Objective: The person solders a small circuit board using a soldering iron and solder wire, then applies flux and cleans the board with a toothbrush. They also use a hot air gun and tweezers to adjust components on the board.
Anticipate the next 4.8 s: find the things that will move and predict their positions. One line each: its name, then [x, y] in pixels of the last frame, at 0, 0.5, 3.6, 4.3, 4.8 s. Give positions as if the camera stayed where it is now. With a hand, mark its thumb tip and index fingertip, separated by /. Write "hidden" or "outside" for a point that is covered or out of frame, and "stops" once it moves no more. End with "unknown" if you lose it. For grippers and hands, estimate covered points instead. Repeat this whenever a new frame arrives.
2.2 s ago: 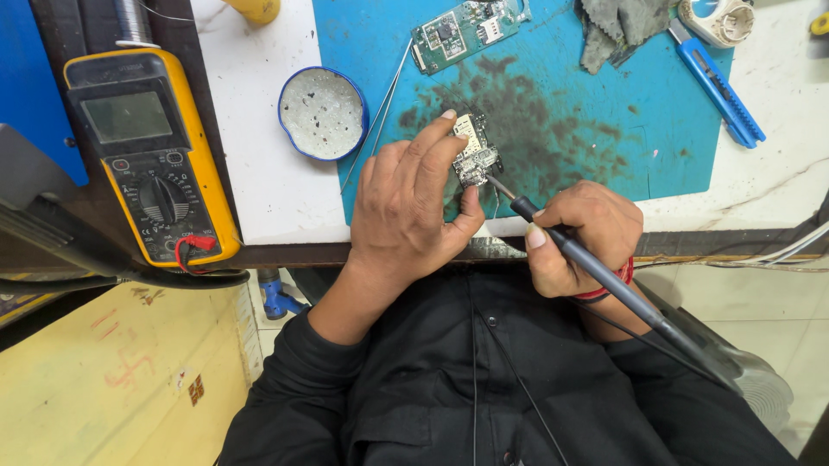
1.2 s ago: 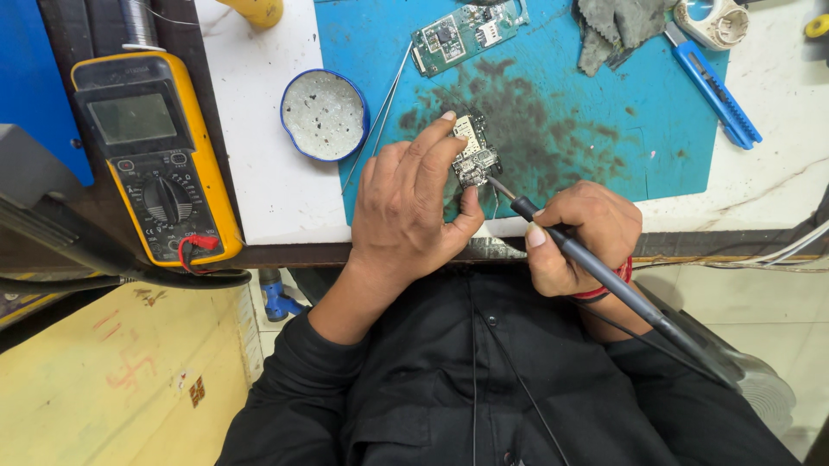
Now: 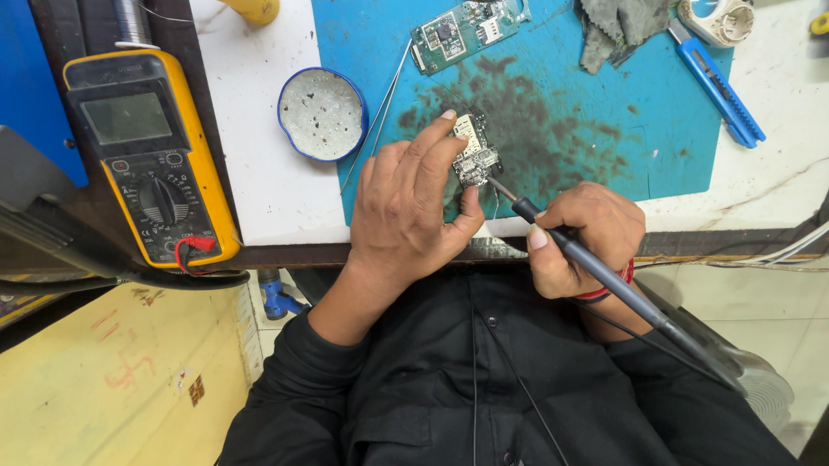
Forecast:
grey soldering iron: [591, 264] [606, 244] hidden hidden hidden
left hand: [469, 188]/[456, 135] [466, 185]/[458, 132] outside [217, 157]/[190, 135] [265, 98]/[194, 68]
right hand: [534, 223]/[554, 216] [555, 206]/[569, 192] [497, 167]/[510, 164] outside outside

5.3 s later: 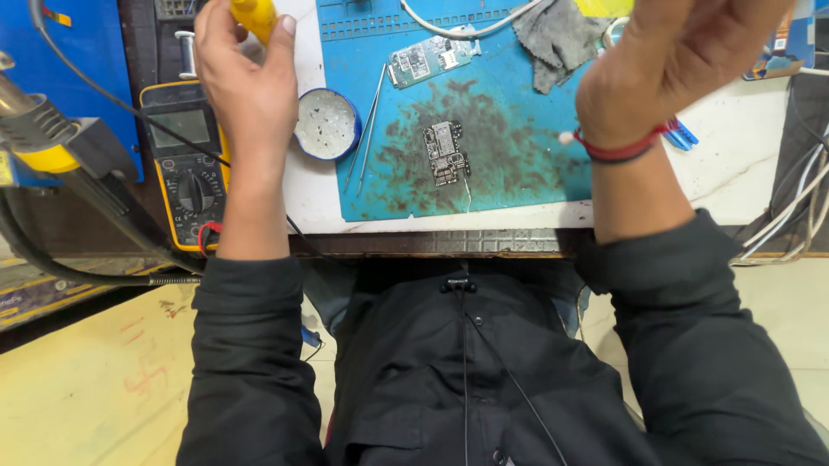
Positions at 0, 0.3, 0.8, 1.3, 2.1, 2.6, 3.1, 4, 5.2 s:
small black circuit board: [447, 153] [447, 153] [447, 153] [447, 153] [447, 153] [447, 153] [456, 151] [451, 155] [448, 183]
yellow squeeze bottle: [256, 16] [314, 74] [384, 130] [379, 126] [270, 50] [278, 57] stops
white and red toothbrush: [518, 53] [571, 91] [525, 195] [519, 198] [543, 174] [552, 158] [550, 179] [567, 178] [566, 185]
left hand: [289, 24]/outside [351, 97]/[320, 70] [368, 136]/[390, 110] [363, 126]/[384, 107] [303, 75]/[235, 29] [444, 200]/[430, 120] [455, 197]/[453, 117] [458, 197]/[435, 125] [466, 211]/[455, 173]

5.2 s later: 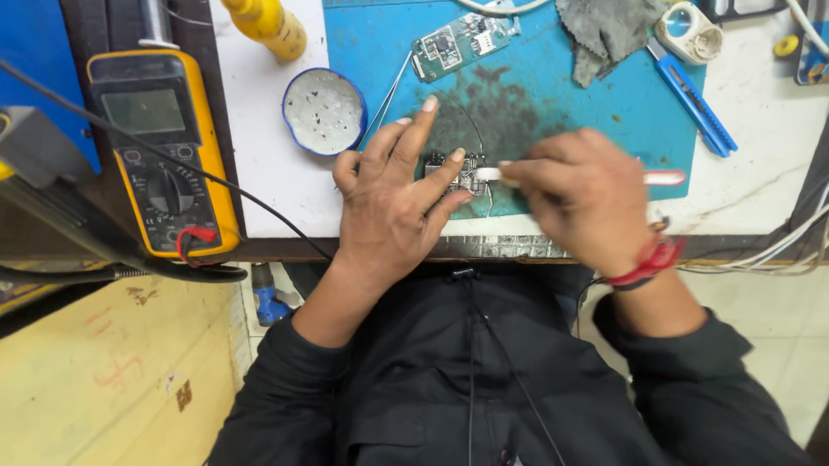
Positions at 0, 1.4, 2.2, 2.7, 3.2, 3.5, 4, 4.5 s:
white and red toothbrush: [576, 176] [560, 178] [573, 178] [563, 187] [595, 190] [574, 189] [574, 191] [630, 134]
left hand: [468, 199]/[458, 157] [462, 201]/[452, 160] [463, 201]/[453, 159] [465, 202]/[453, 160] [468, 205]/[456, 164] [469, 206]/[457, 165] [469, 205]/[458, 163] [460, 184]/[458, 138]
right hand: [514, 179]/[499, 167] [504, 180]/[492, 170] [499, 187]/[497, 178] [498, 183]/[496, 173] [548, 167]/[553, 158] [522, 182]/[519, 167] [515, 187]/[503, 177] [480, 89]/[463, 69]

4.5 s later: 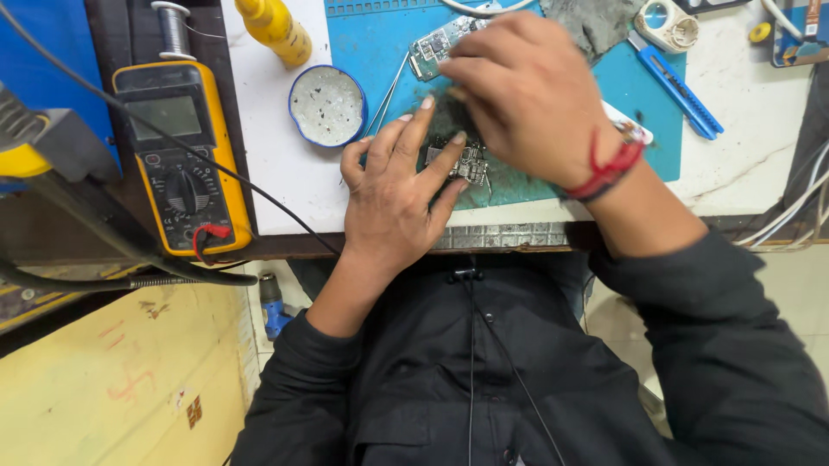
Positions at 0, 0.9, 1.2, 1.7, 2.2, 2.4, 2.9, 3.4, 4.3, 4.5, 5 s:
small black circuit board: [459, 162] [454, 158] [454, 158] [454, 158] [454, 158] [454, 158] [454, 158] [439, 142] [449, 153] stops
white and red toothbrush: [619, 122] [581, 88] stops
metal tweezers: [387, 97] [369, 119] [485, 77] [601, 157] [459, 259] [466, 201] [489, 237] [486, 156] [558, 182] [558, 188] [556, 197]
black and yellow hot air gun: [39, 181] [39, 181] [39, 181] [42, 147] [431, 190] [487, 189] [432, 187] [356, 49] [383, 67] [381, 68] [383, 62]
left hand: [461, 186]/[457, 141] [613, 443]/[671, 448] [475, 319]/[486, 295] [126, 200]/[114, 204] [376, 246]/[351, 216] [431, 268]/[413, 241] [358, 243]/[339, 166] outside/[320, 0] [433, 22]/[400, 73] [440, 20]/[408, 71] [440, 23]/[413, 70]
right hand: [475, 92]/[458, 74] [427, 75]/[418, 67] [535, 67]/[551, 67] [559, 120]/[564, 114] [447, 255]/[437, 254] [448, 200]/[437, 189] [432, 207]/[454, 194] [450, 167]/[461, 128] [531, 181]/[539, 159] [528, 189]/[539, 173] [523, 194]/[532, 183]

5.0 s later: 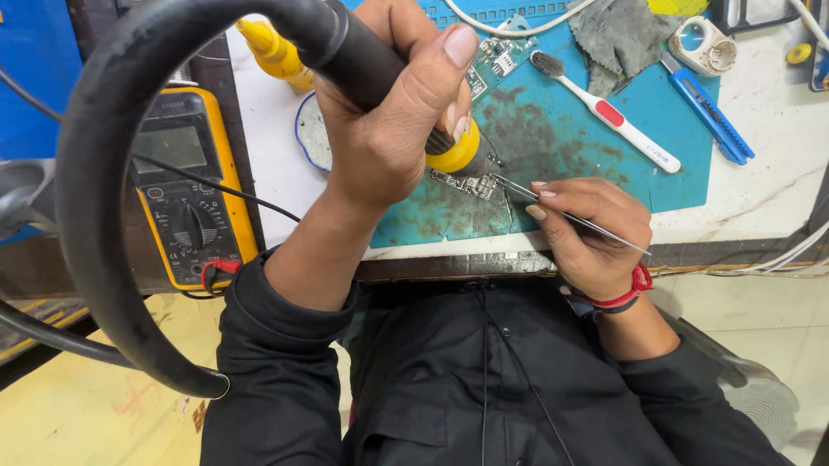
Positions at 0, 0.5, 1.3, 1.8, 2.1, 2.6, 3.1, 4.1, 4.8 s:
black and yellow hot air gun: [408, 106] [407, 109] [405, 109] [405, 109] [407, 114] [421, 126] [421, 124] [420, 136] [426, 128]
left hand: [459, 44]/[429, 92] [464, 49]/[437, 94] [465, 49]/[438, 95] [468, 47]/[440, 93] [464, 53]/[434, 101] [492, 76]/[450, 117] [492, 75]/[451, 113] [489, 87]/[445, 115] [510, 84]/[480, 115]

